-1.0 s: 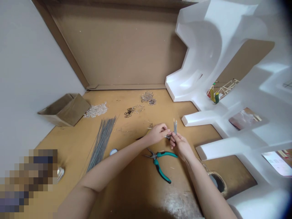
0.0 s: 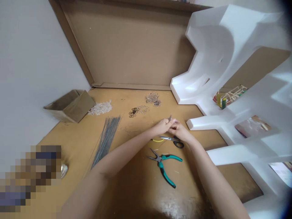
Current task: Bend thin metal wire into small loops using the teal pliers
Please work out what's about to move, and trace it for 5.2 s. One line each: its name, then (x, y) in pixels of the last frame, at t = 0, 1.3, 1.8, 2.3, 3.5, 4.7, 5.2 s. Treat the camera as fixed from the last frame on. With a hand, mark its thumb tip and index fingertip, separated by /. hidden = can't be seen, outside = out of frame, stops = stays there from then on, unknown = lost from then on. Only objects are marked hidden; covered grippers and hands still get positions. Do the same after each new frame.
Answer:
bundle of short metal wire pieces: (170, 120) (176, 126) (173, 127) (172, 127) (160, 139) (158, 145) (159, 145)
left hand: (176, 120)/(180, 124) (173, 127)/(172, 127) (174, 131)/(172, 128) (171, 130)/(172, 129) (161, 141)/(159, 144) (156, 148)/(154, 150) (155, 148)/(154, 150)
right hand: (167, 130)/(168, 132) (172, 131)/(172, 134) (171, 133)/(171, 135) (170, 132)/(168, 133) (160, 147)/(158, 152) (159, 153)/(156, 154) (159, 152)/(158, 155)

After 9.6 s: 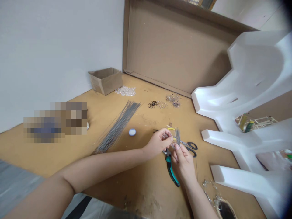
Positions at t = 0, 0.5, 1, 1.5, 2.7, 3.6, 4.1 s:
left hand: (175, 139)/(171, 138) (173, 134)/(172, 137) (172, 136)/(171, 137) (173, 134)/(172, 134) (169, 136)/(170, 134) (172, 134)/(170, 134) (170, 135)/(170, 132)

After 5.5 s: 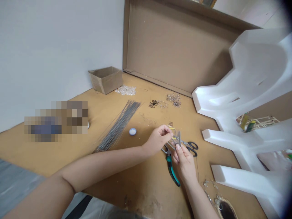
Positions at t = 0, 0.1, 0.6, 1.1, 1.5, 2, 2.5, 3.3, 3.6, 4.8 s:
right hand: (177, 146)/(172, 145) (178, 145)/(173, 145) (177, 147)/(172, 148) (177, 146)/(173, 149) (177, 146)/(174, 152) (177, 146)/(178, 156) (178, 145)/(177, 154) (176, 146)/(174, 153) (177, 146)/(175, 153) (177, 146)/(173, 149)

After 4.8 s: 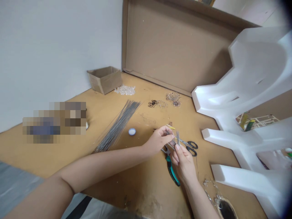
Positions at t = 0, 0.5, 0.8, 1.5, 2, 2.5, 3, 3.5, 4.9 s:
right hand: (176, 145)/(173, 149) (176, 146)/(174, 153) (175, 146)/(174, 154) (176, 146)/(171, 146) (176, 146)/(173, 152) (176, 146)/(174, 153) stops

